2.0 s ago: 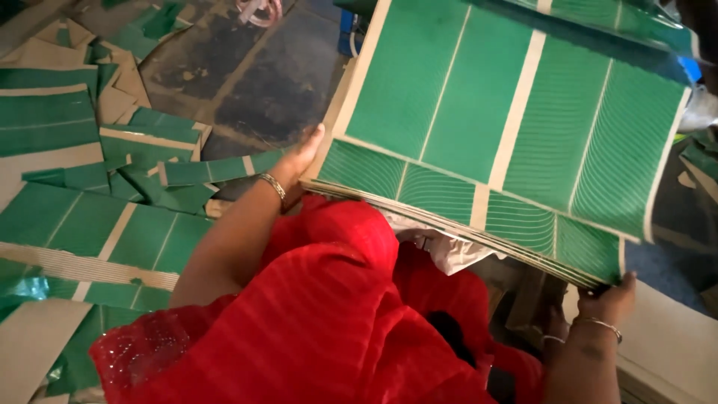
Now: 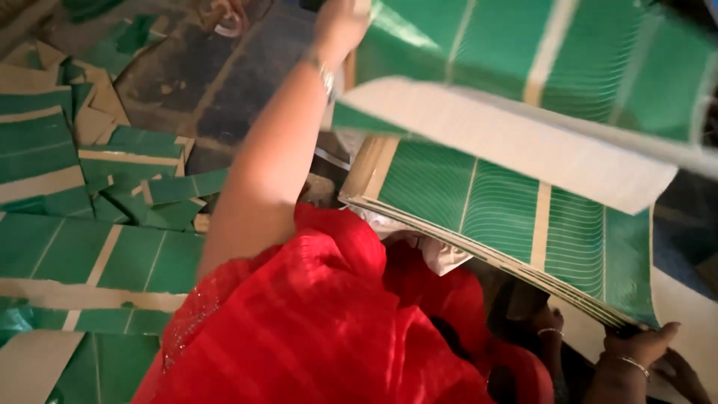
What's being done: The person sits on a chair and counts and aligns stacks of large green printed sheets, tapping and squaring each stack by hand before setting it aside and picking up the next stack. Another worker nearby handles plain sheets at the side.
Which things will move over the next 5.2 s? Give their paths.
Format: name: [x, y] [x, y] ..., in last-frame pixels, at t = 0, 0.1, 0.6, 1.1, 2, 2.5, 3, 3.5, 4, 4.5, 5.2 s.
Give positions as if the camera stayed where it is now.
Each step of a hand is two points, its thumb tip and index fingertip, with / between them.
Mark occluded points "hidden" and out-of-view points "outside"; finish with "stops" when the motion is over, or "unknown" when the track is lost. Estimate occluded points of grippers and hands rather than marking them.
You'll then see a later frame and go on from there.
stack of green printed sheets: [510, 219] [509, 225] hidden hidden [501, 247] stops
stack of green printed sheets: hidden [504, 75] [470, 161] [456, 214] [460, 194] [474, 157] [474, 149] [474, 152] [474, 156] [470, 155] [485, 155]
right hand: [681, 324]/[648, 299] [682, 326]/[652, 301] outside/[699, 302] [678, 319]/[644, 303] [638, 244]/[630, 246] [657, 256]/[646, 245] [644, 258]/[646, 247] [669, 250]/[645, 238] [645, 251]/[651, 239] [637, 245]/[640, 237] [656, 253]/[650, 243]

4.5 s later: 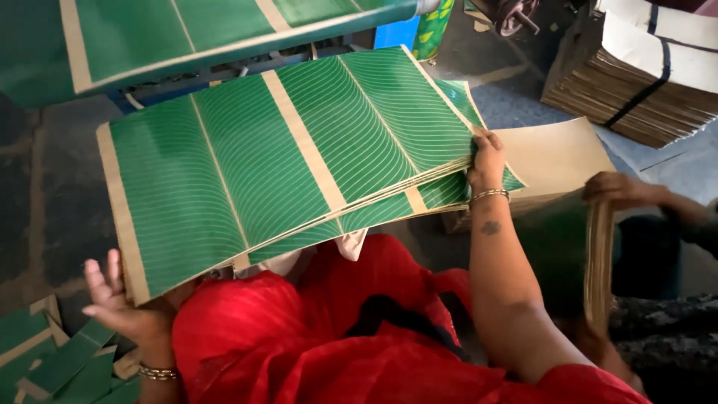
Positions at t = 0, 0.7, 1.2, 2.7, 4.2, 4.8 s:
stack of green printed sheets: [297, 157] [310, 148] [321, 153] [313, 161] [297, 152] [310, 142]
left hand: [97, 289]/[97, 259] [106, 286]/[96, 259] [136, 266]/[121, 258] [142, 270]/[132, 249] [69, 313]/[90, 254] [112, 285]/[101, 255]
right hand: [476, 136]/[474, 128] [491, 134]/[484, 128] [496, 132]/[498, 124] [488, 138]/[482, 129] [482, 133]/[478, 128] [505, 127]/[489, 121]

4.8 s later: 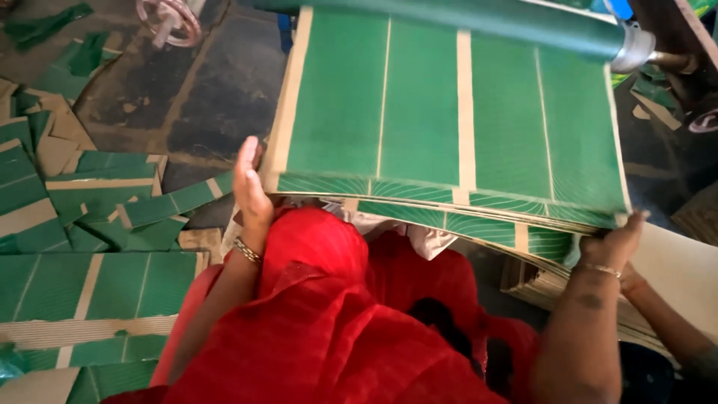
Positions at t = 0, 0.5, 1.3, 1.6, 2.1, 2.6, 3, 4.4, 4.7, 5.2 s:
stack of green printed sheets: [454, 135] [450, 134] [436, 171] [430, 179] [430, 156] [419, 192] [423, 151] [411, 150] [407, 165] [406, 149]
left hand: [250, 169]/[251, 142] [265, 168]/[274, 167] [280, 189]/[271, 171] [264, 187]/[260, 186] [270, 183]/[268, 168] [253, 179]/[249, 169] [273, 178]/[265, 163] [248, 181]/[249, 188] [252, 186]/[242, 195] [235, 179]/[239, 161]
right hand: [643, 214]/[626, 200] [676, 179]/[676, 175] [599, 243]/[588, 231] [579, 243]/[582, 238] [596, 232]/[588, 222] [586, 231]/[577, 225] [583, 224]/[582, 217] [433, 230]/[449, 187] [432, 231]/[446, 188] [433, 229]/[454, 178]

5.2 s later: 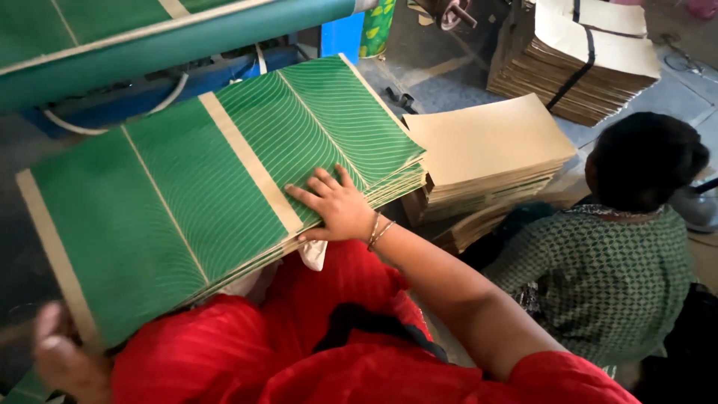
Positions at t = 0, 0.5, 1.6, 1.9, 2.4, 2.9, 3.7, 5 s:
stack of green printed sheets: [230, 185] [246, 201] [252, 196] [236, 177] [266, 190] [259, 168] [285, 203] [254, 183]
left hand: [52, 337]/[47, 312] [98, 309]/[79, 301] [87, 312]/[77, 306] [51, 342]/[26, 323] [74, 314]/[85, 292] [101, 306]/[82, 286] [117, 295]/[88, 283] [64, 342]/[41, 315]
right hand: [303, 242]/[289, 186] [300, 238]/[289, 190] [311, 203]/[325, 181] [308, 208]/[316, 163] [312, 216]/[308, 170] [314, 223]/[306, 175] [314, 223]/[304, 177] [301, 228]/[292, 173]

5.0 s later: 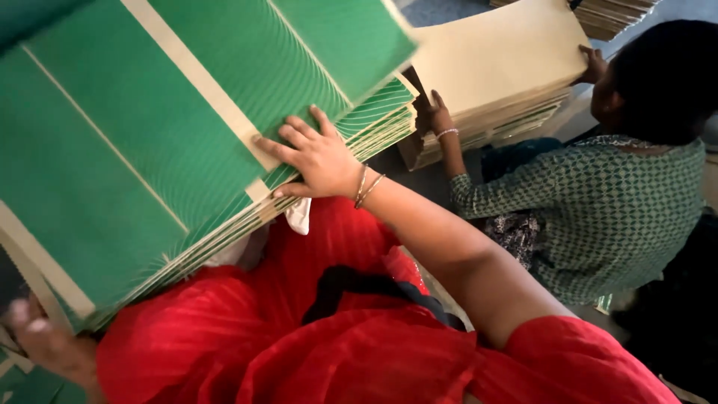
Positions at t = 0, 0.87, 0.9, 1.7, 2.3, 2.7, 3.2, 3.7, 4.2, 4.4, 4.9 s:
stack of green printed sheets: [219, 151] [206, 201] [206, 207] [218, 146] [212, 129] [231, 142] [234, 130] [263, 160] [230, 117] [230, 118] [259, 151]
left hand: [44, 333]/[14, 310] [3, 368]/outside [5, 362]/outside [37, 319]/[22, 307] [55, 293]/[46, 290] [65, 299]/[38, 293] [63, 310]/[38, 288] [77, 290]/[36, 280] [78, 289]/[47, 278] [85, 282]/[57, 275] [91, 284]/[49, 278]
right hand: [277, 197]/[258, 136] [269, 209]/[245, 150] [270, 207]/[247, 149] [276, 203]/[254, 147] [279, 202]/[260, 152] [317, 145]/[317, 105] [431, 70]/[423, 77] [458, 63]/[435, 83] [437, 71]/[432, 73] [435, 68]/[431, 72] [443, 67]/[429, 73]

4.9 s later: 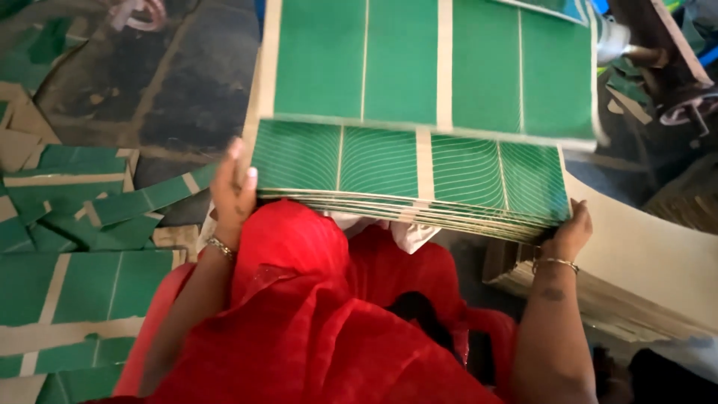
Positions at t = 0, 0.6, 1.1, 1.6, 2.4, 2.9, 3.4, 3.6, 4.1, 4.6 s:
stack of green printed sheets: [413, 163] [416, 153] [414, 128] [414, 141] [414, 126] [417, 129] [417, 176] [406, 195] [429, 170] [414, 146]
green printed sheet: hidden hidden hidden hidden hidden [458, 21] [458, 75] [451, 109] hidden hidden
left hand: [247, 166]/[231, 143] [248, 171]/[248, 154] [229, 163]/[220, 140] [226, 172]/[205, 136] [239, 162]/[234, 145] [255, 65]/[224, 39] [296, 66]/[291, 38] [274, 113]/[264, 67] [247, 160]/[229, 134] [220, 164]/[226, 140]
right hand: [589, 202]/[571, 198] [605, 208]/[585, 197] [592, 206]/[582, 196] [584, 207]/[584, 199] [619, 214]/[596, 197] [579, 205]/[579, 198] [584, 210]/[577, 202] [636, 219]/[619, 196] [641, 224]/[622, 204] [587, 202]/[581, 197]

